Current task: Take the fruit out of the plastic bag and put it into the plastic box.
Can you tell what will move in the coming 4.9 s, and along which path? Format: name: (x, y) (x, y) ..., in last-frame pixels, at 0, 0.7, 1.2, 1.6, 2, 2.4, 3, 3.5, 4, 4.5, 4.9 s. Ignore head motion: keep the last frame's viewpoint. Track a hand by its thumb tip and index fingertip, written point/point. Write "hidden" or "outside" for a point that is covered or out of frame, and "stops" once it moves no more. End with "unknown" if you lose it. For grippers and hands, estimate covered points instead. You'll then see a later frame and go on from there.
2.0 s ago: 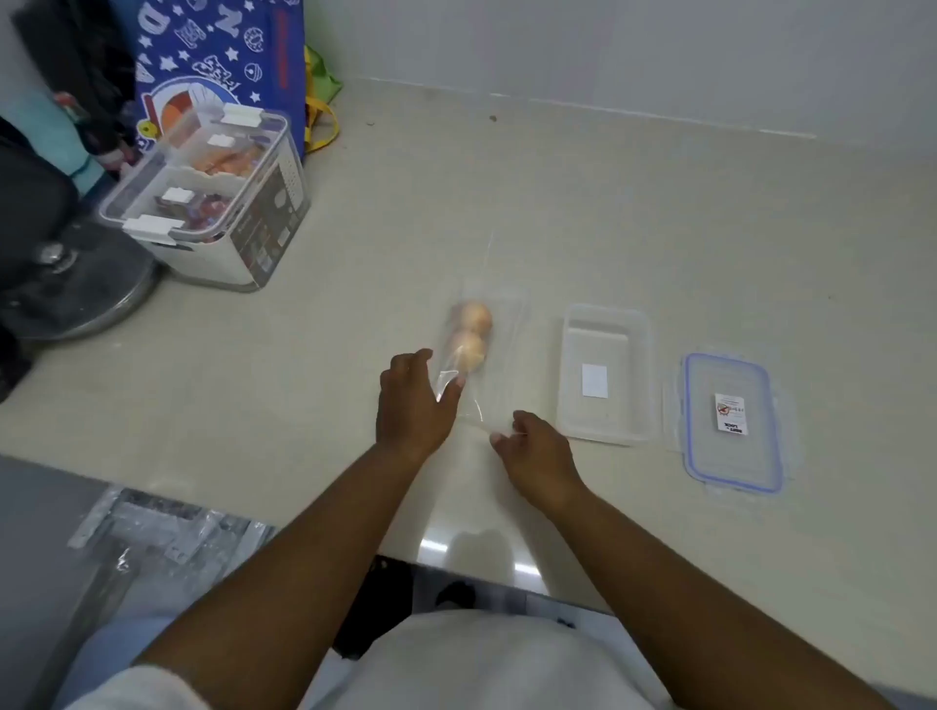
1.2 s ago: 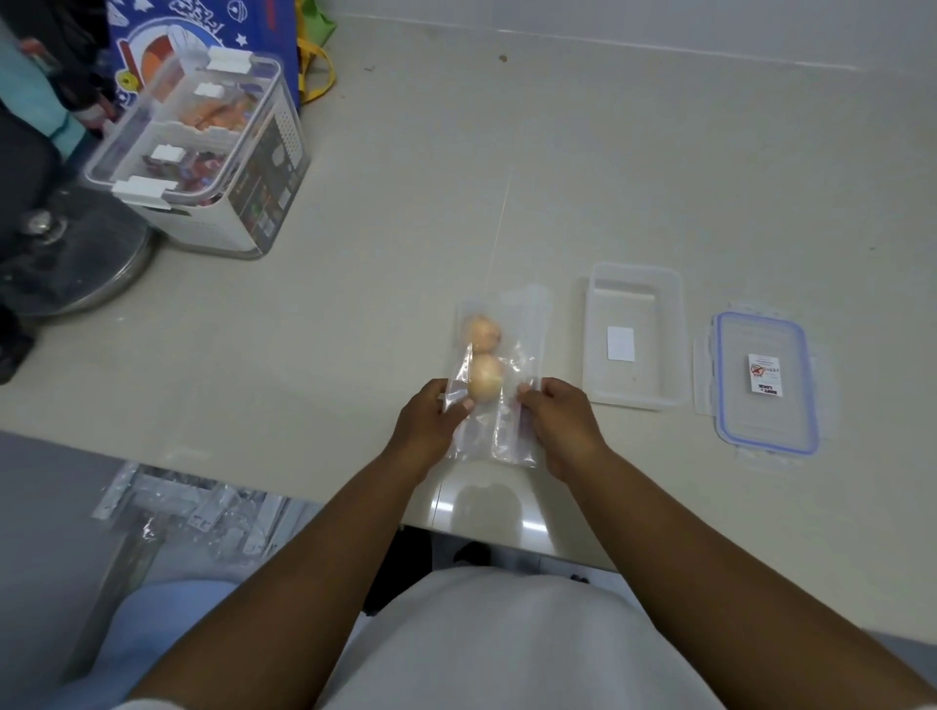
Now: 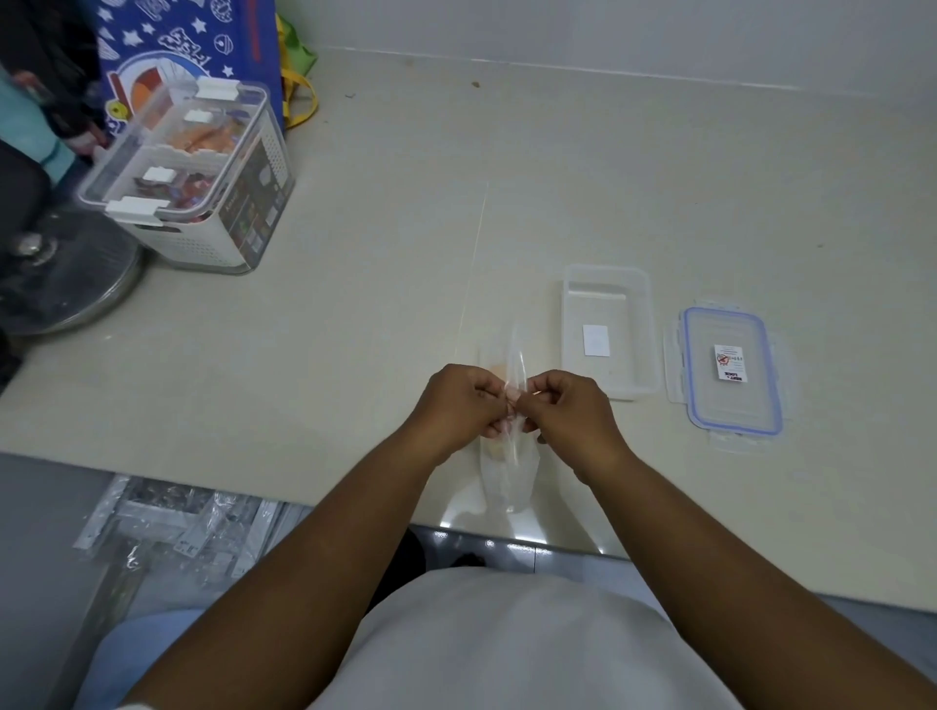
clear plastic zip bag: (509, 425) (519, 427) (519, 428) (503, 441) (501, 446) (507, 432) (509, 427) (507, 441) (514, 451) (528, 421) (525, 417)
onion with green patch: hidden (516, 430) (511, 436) (497, 437) (487, 429) (538, 372) (588, 347) (598, 348) stops
golden brown onion: hidden (516, 389) (510, 391) (503, 380) (501, 385) (499, 394) (503, 402) (499, 413) (497, 405) (624, 298) (590, 304)
left hand: (500, 409)/(510, 408) (481, 373)/(467, 400) (480, 385)/(461, 409) (469, 400)/(466, 408) (471, 409)/(463, 416) (467, 399)/(460, 409) (478, 401)/(469, 412) (480, 397)/(473, 410) (478, 402)/(475, 414) (485, 398)/(480, 412) (489, 397)/(482, 412)
right hand: (507, 389)/(521, 400) (566, 389)/(560, 403) (570, 391)/(574, 399) (511, 423)/(484, 402) (497, 438)/(487, 418) (533, 418)/(524, 341) (595, 356)/(591, 324) (519, 410)/(503, 405) (518, 417)/(506, 401) (606, 317)/(628, 284) (595, 317)/(601, 295)

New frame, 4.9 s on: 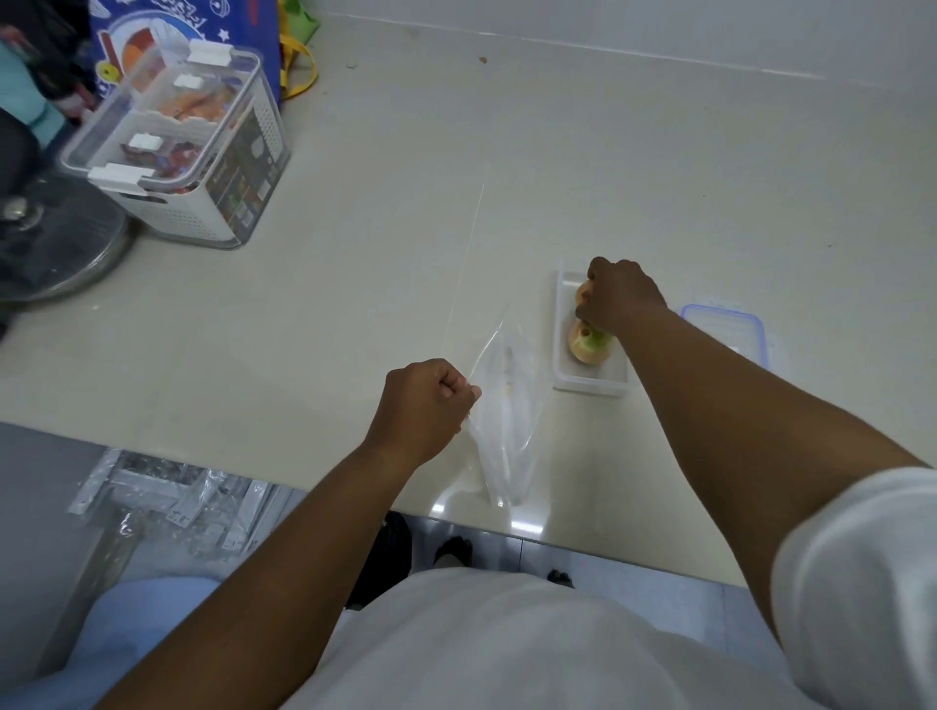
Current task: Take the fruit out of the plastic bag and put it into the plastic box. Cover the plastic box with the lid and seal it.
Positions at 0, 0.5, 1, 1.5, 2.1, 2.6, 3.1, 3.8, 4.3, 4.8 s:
clear plastic zip bag: (507, 410) (506, 406) (510, 404) (499, 390) (454, 341) (443, 332) stops
blue-rimmed clear lid: (728, 334) (728, 334) (728, 334) (728, 334) (728, 334) (728, 334) (806, 371) (846, 344) (658, 299) (652, 302)
left hand: (470, 387)/(461, 402) (471, 383)/(460, 397) (504, 389)/(519, 383) (476, 446)/(476, 403) (425, 389)/(428, 349) (536, 383)/(532, 356) (717, 391)/(684, 372) (678, 343)/(634, 317) (575, 317)/(531, 292) (583, 334)/(536, 302)
right hand: (588, 310)/(596, 288) (564, 292)/(572, 280) (531, 360)/(503, 361) (528, 415)/(551, 395) (470, 427)/(484, 376) (584, 429)/(599, 402) (772, 403)/(794, 407) (745, 368)/(783, 342) (635, 328)/(652, 296) (637, 341)/(657, 311)

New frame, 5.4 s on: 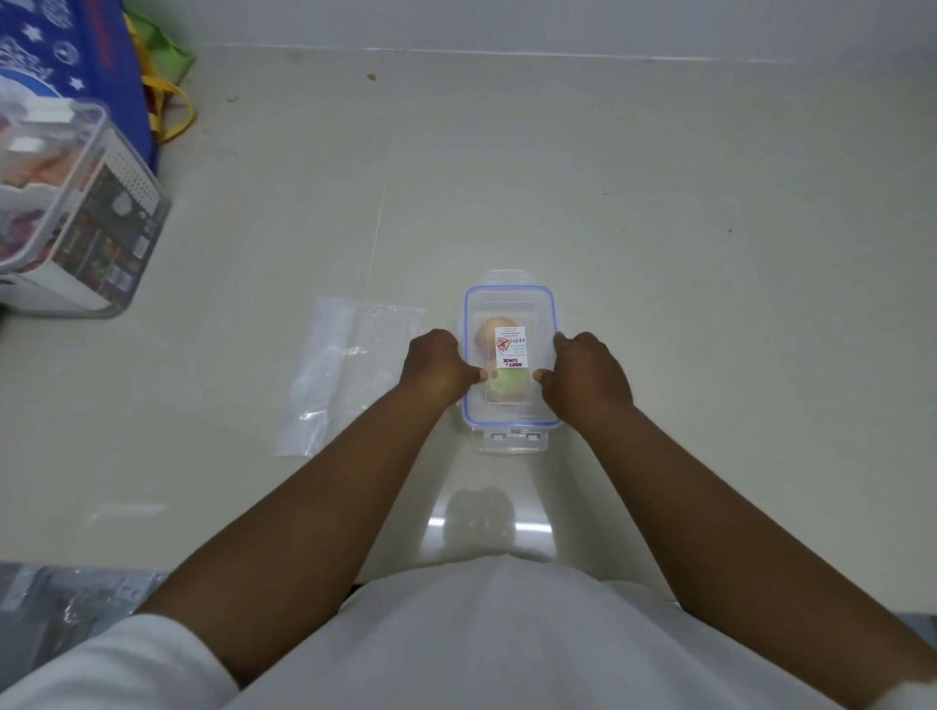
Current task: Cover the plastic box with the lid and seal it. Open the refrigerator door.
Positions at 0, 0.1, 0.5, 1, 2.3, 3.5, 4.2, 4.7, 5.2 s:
onion with green patch: (508, 378) (508, 378) (509, 378) (531, 387) (539, 396) (556, 396) stops
golden brown onion: (495, 335) (495, 335) (495, 336) (496, 353) (485, 395) (503, 396) stops
clear plastic box: (509, 366) (511, 366) (513, 363) (526, 375) (518, 395) (527, 395) stops
blue-rimmed clear lid: (511, 356) (513, 356) (513, 356) (526, 368) (519, 384) (531, 383) stops
left hand: (491, 372)/(457, 360) (490, 373)/(458, 365) (485, 371)/(465, 367) (525, 437)/(519, 439) (460, 384)/(436, 388) (473, 379)/(443, 355) outside outside outside
right hand: (536, 370)/(557, 357) (525, 368)/(555, 367) (520, 361)/(551, 363) (548, 356)/(546, 326) (572, 387)/(601, 401) (607, 401)/(634, 398) outside unknown

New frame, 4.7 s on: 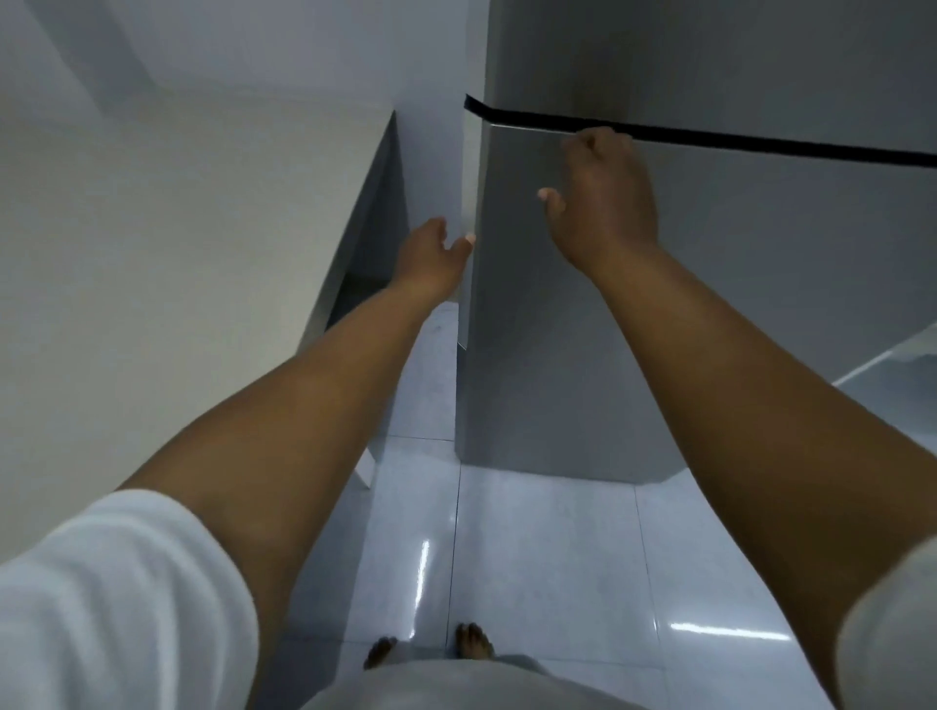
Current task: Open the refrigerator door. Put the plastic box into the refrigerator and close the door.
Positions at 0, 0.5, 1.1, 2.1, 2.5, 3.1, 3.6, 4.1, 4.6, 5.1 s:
onion with green patch: outside outside outside outside outside outside outside outside outside (208, 504)
golden brown onion: outside outside outside outside outside outside outside outside outside (142, 530)
clear plastic box: outside outside outside outside outside outside outside outside outside (198, 491)
blue-rimmed clear lid: outside outside outside outside outside outside outside outside outside (195, 486)
grey lower refrigerator door: (674, 307) (671, 314) (703, 343) (910, 556) outside (696, 527) stops
left hand: (468, 231)/(441, 220) (485, 198)/(473, 203) (505, 382)/(506, 379) outside outside outside (186, 644)/(177, 605) outside outside (130, 520)/(140, 506)
right hand: (551, 185)/(575, 149) (557, 175)/(569, 125) (562, 305)/(636, 279) outside unknown

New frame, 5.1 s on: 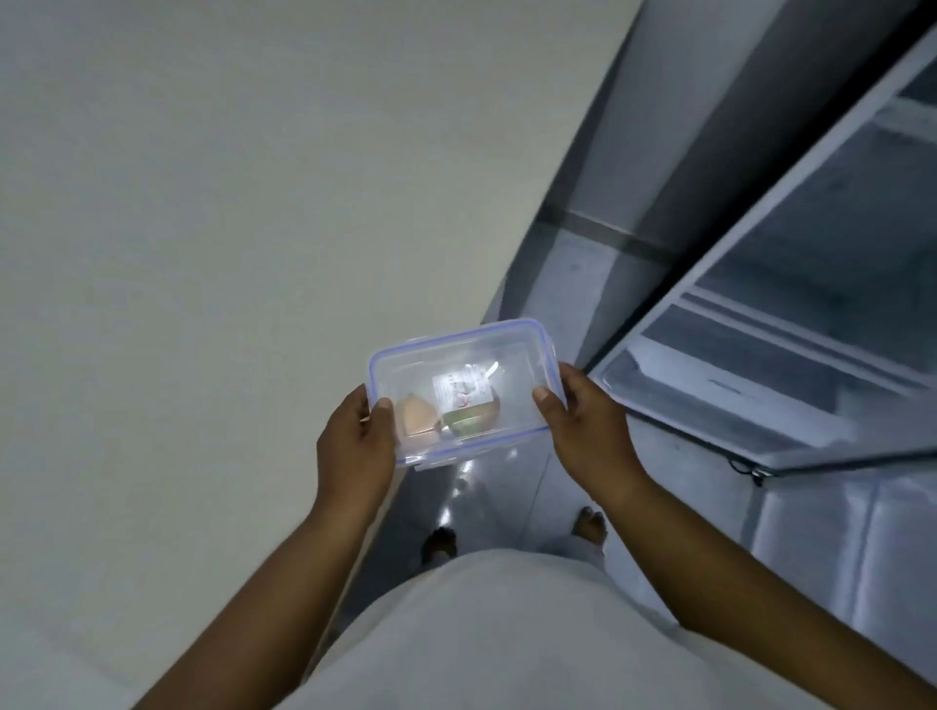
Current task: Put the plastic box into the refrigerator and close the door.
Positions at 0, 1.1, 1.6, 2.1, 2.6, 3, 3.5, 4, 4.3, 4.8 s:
onion with green patch: (470, 410) (815, 326) (797, 287) (816, 285) (816, 285) hidden hidden hidden hidden hidden
golden brown onion: (417, 417) (775, 315) (772, 272) (789, 273) (789, 273) hidden hidden hidden hidden hidden
clear plastic box: (466, 395) (804, 318) (793, 288) stops
blue-rimmed clear lid: (464, 389) (808, 311) (798, 280) stops
grey lower refrigerator door: (857, 564) (857, 564) (857, 564) (857, 564) (857, 564) (857, 564) (857, 564) outside outside outside
left hand: (397, 401)/(421, 394) (766, 312)/(772, 304) (753, 274)/(758, 274) (756, 281)/(744, 288) (797, 413)/(786, 390) (845, 688)/(857, 660) outside outside outside (820, 638)/(833, 612)
right hand: (554, 388)/(545, 372) (845, 337)/(844, 335) (822, 316)/(828, 316) (838, 323)/(843, 322) (884, 483)/(904, 472) outside outside outside outside outside

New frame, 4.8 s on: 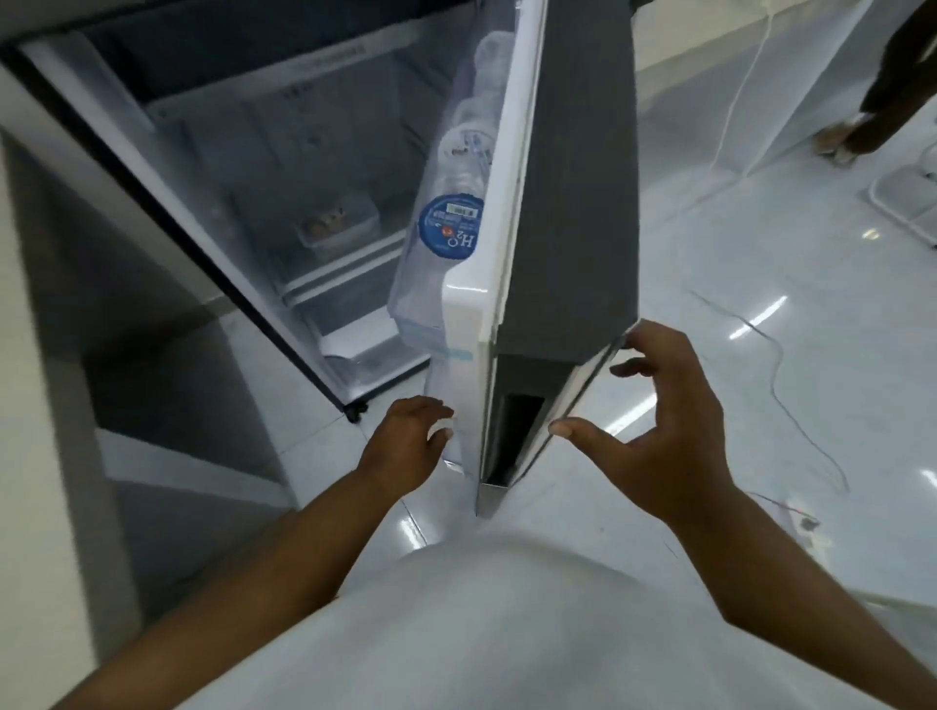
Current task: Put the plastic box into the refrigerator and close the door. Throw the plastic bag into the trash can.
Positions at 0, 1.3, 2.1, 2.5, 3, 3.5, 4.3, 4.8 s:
grey lower refrigerator door: (527, 249) (365, 161) (253, 177) (253, 177) hidden hidden hidden hidden
left hand: (447, 431)/(446, 407) (227, 280)/(188, 255) (178, 379)/(154, 374) outside outside outside outside outside
right hand: (547, 410)/(611, 315) (215, 230)/(162, 131) (194, 338)/(173, 299) (100, 646)/(86, 644) outside outside outside outside

